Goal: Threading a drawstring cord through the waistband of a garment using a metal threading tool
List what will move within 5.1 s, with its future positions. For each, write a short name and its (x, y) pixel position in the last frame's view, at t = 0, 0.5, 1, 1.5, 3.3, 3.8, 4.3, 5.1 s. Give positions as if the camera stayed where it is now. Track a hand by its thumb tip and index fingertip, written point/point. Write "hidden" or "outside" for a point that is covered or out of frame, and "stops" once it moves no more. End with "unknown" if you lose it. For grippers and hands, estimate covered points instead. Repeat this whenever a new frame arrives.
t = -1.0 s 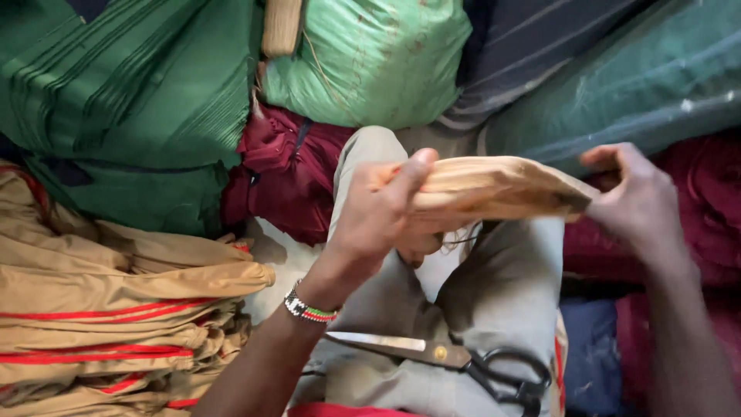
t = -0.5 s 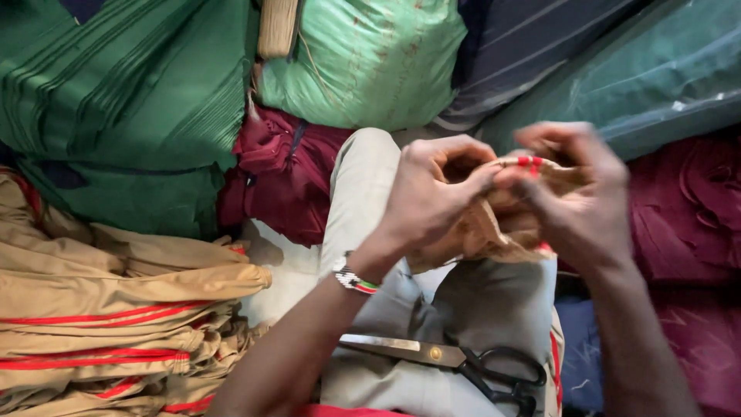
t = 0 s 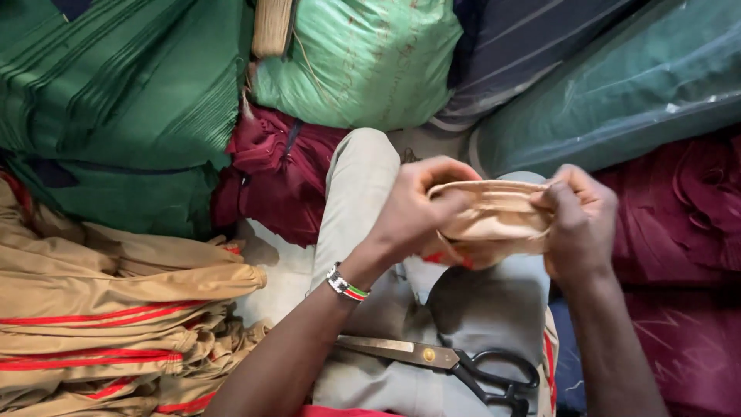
tan shorts with red stripes: (492, 222) (485, 241) (479, 258) (462, 203) (392, 208) (357, 193) (378, 165) (483, 211)
tan drawstring cord: hidden hidden hidden hidden (540, 205) (548, 249) (249, 87) hidden
left hand: (467, 194)/(474, 190) (467, 225)/(475, 188) (487, 206)/(493, 203) (468, 165)/(483, 175) (335, 161)/(309, 180) (272, 135)/(254, 162) (382, 170)/(372, 172) (421, 169)/(423, 167)
right hand: (547, 192)/(549, 204) (490, 196)/(498, 181) (505, 207)/(504, 215) (478, 200)/(479, 186) (699, 199)/(677, 211) (701, 262)/(701, 270) (599, 223)/(590, 204) (549, 204)/(583, 208)

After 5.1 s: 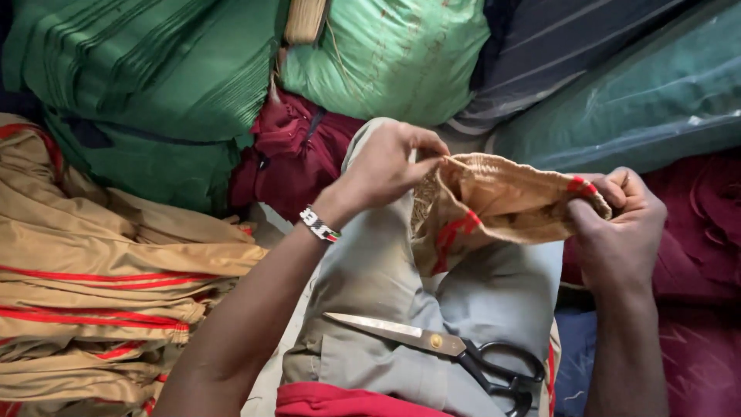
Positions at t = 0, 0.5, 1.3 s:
tan shorts with red stripes: (504, 206) (495, 178) (460, 196)
left hand: (446, 160)/(447, 159) (481, 163)/(469, 131) (376, 84)/(380, 86)
right hand: (570, 205)/(604, 209) (550, 175)/(549, 165) (529, 275)/(545, 270)

